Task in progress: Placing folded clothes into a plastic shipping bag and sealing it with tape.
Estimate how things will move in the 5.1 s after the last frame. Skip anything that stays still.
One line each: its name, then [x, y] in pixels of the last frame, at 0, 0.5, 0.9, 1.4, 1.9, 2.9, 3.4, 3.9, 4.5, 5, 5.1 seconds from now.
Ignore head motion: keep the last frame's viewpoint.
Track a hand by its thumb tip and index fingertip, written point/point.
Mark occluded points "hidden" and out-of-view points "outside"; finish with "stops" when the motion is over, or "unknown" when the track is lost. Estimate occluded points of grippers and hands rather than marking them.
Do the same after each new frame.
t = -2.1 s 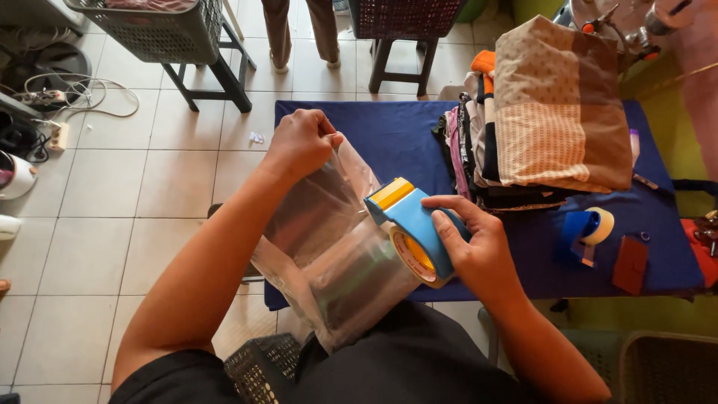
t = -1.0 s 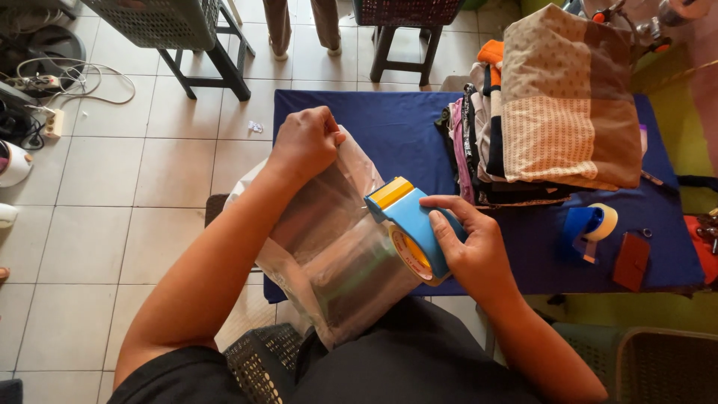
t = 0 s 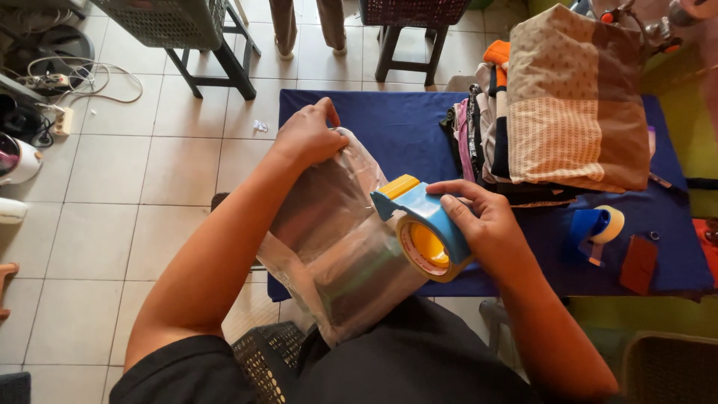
translucent plastic bag of folded clothes: [331, 238] [329, 233] [327, 236] [326, 236] [327, 234] [330, 231] [327, 223] [328, 216] [330, 212] stops
blue and yellow tape dispenser: [424, 227] [422, 228] [423, 233] [455, 265] [477, 297] [485, 307] [486, 300] [486, 299] [498, 300] [493, 287] [492, 281]
left hand: [343, 140]/[331, 121] [363, 203]/[371, 162] [358, 202]/[373, 165] [351, 197]/[374, 169] [350, 204]/[377, 172] [357, 201]/[379, 171] [414, 278]/[427, 229] [415, 276]/[431, 230] [417, 271]/[432, 228] stops
right hand: [443, 202]/[429, 194] [445, 210]/[437, 196] [470, 234]/[443, 241] [496, 258]/[471, 260] [520, 292]/[493, 292] [519, 306]/[503, 319] [520, 293]/[505, 295] [514, 294]/[504, 300] [519, 285]/[513, 298] [493, 261]/[517, 299] [490, 253]/[516, 283]

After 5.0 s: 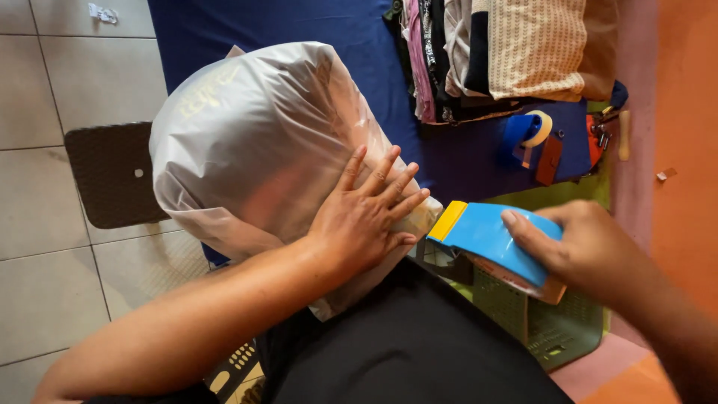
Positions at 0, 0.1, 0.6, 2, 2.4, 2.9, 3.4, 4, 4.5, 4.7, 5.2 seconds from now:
translucent plastic bag of folded clothes: [286, 172] [286, 173] [285, 162] [306, 210] [323, 211] [290, 213] stops
blue and yellow tape dispenser: [499, 245] [498, 238] [589, 233] [501, 245] [503, 242] [436, 290] [368, 328] [342, 358] [311, 351] [321, 342] [329, 317]
left hand: [417, 240]/[425, 188] [418, 240]/[425, 188] [412, 239]/[423, 188] [376, 222]/[338, 155] [378, 277]/[367, 237] [238, 261]/[249, 233] [218, 300]/[273, 255] [261, 349]/[268, 326] [236, 282]/[218, 285] [167, 220]/[154, 222] [213, 175]/[197, 176]
right hand: [503, 220]/[521, 252] [500, 211]/[518, 236] [579, 224]/[613, 237] [518, 228]/[516, 234] [527, 230]/[523, 232] [516, 338]/[483, 292] [428, 403]/[420, 341] outside/[388, 382] outside/[367, 378] [351, 393]/[376, 365] [357, 358]/[351, 329]

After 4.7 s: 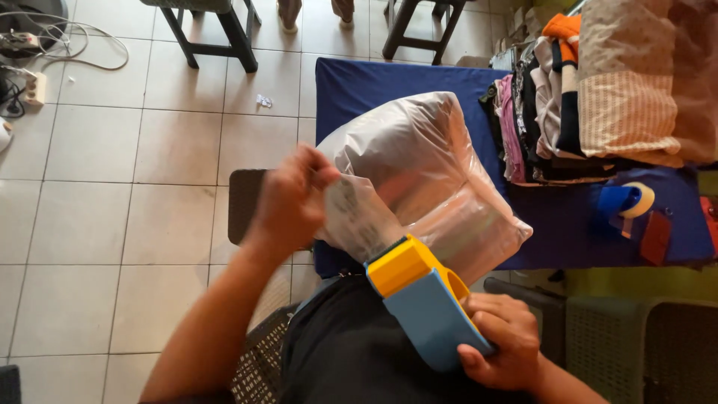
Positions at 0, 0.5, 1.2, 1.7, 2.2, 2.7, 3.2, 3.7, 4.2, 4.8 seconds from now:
translucent plastic bag of folded clothes: [417, 189] [417, 189] [417, 190] [418, 190] [416, 191] [405, 181] [405, 181] [407, 176] [395, 176] [398, 169]
blue and yellow tape dispenser: [426, 301] [431, 287] [429, 286] [424, 280] [426, 286] [440, 280] [436, 275] [430, 271] [440, 276] [483, 327]
left hand: [338, 177]/[330, 177] [364, 157]/[353, 157] [362, 163]/[349, 162] [366, 159]/[352, 158] [363, 162]/[349, 161] [275, 96]/[267, 106] [328, 140]/[315, 138] [395, 186]/[348, 129] [388, 179]/[336, 124] [387, 173]/[334, 117]
right hand: [453, 342]/[472, 332] [455, 322]/[447, 304] [455, 309]/[446, 303] [441, 316]/[434, 295] [441, 335]/[445, 310] [461, 329]/[460, 303] [454, 314]/[453, 291] [440, 301]/[441, 293] [455, 298]/[453, 291] [507, 357]/[503, 336]

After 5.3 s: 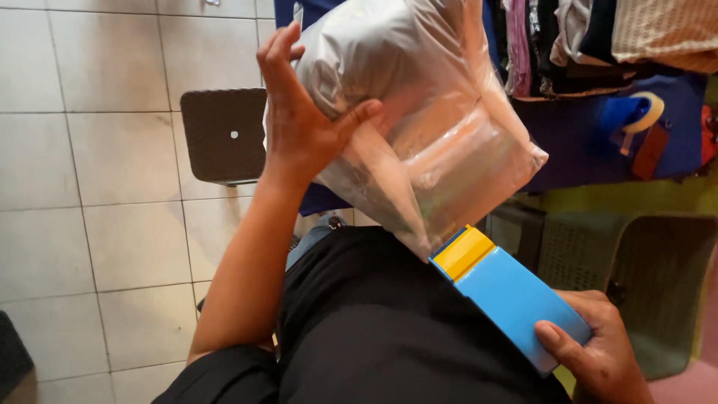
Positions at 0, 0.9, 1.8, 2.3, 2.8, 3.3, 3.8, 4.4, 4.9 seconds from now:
translucent plastic bag of folded clothes: [409, 112] [437, 126] [439, 128] [426, 137] [407, 150] [404, 152] [403, 131] [412, 130] [424, 136]
blue and yellow tape dispenser: [507, 297] [485, 286] [486, 294] [500, 318] [507, 327] [516, 310] [595, 277] [553, 225] [583, 134]
left hand: [381, 106]/[291, 32] [407, 108]/[323, 63] [451, 218]/[418, 177] [460, 233]/[420, 180] [459, 233]/[415, 177] [450, 220]/[393, 168] [443, 240]/[423, 191] [462, 257]/[434, 215] [468, 221]/[450, 220]
right hand: [538, 325]/[524, 310] [499, 309]/[496, 307] [492, 314]/[481, 303] [507, 335]/[500, 328] [521, 337]/[521, 351] [510, 295]/[526, 309] [634, 279]/[607, 287] [566, 217]/[552, 228] [563, 139]/[575, 141]

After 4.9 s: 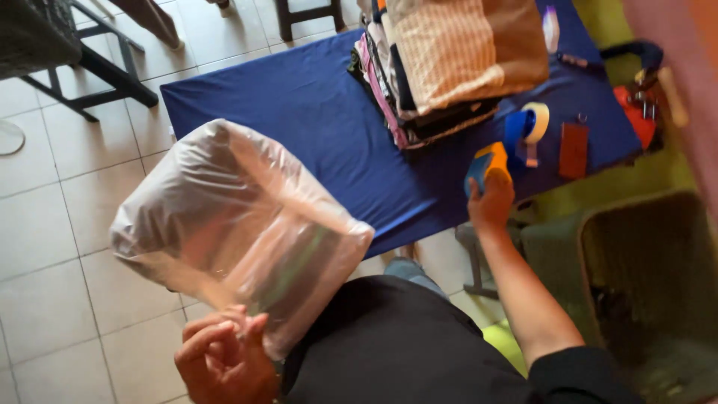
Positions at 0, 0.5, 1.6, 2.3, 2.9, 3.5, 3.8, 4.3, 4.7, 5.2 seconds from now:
translucent plastic bag of folded clothes: [241, 230] [241, 230] [241, 230] [241, 230] [241, 230] [241, 230] [269, 274] [226, 224] [224, 236] [217, 236]
blue and yellow tape dispenser: [488, 171] [473, 171] [467, 196] stops
left hand: [265, 317]/[224, 327] [356, 290]/[350, 292] [342, 312]/[341, 305] [344, 315]/[346, 318] [343, 330]/[338, 332] [154, 281]/[202, 285] [165, 245]/[199, 251] [229, 251]/[202, 242] [239, 255]/[209, 252] [294, 287]/[251, 282]
right hand: [470, 180]/[484, 178] [453, 195]/[469, 175] [357, 298]/[360, 293] [362, 290]/[358, 289] [369, 283]/[375, 288] [339, 170]/[348, 175] [312, 157]/[315, 165] [322, 170]/[310, 164] [285, 165]/[282, 124] [207, 178]/[196, 138]

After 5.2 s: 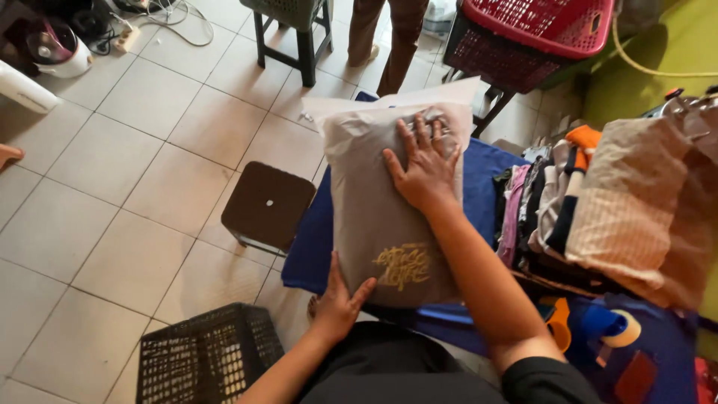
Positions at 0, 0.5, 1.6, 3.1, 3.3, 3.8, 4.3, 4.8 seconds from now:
translucent plastic bag of folded clothes: [395, 202] [377, 229] [422, 233] [459, 354] stops
black plastic laundry basket: [208, 357] [208, 357] [208, 357] outside [287, 384] [275, 356] [230, 331] [213, 225]
left hand: [372, 285]/[331, 253] [364, 304]/[334, 276] [363, 252]/[366, 242] outside [388, 403]/[372, 401] outside outside [241, 352]/[233, 342]
right hand: [386, 155]/[401, 122] [399, 170]/[413, 132] [354, 204]/[353, 176] [393, 309]/[380, 292] [354, 366]/[348, 319] [391, 333]/[369, 303] [391, 354]/[368, 320] [439, 354]/[426, 346]

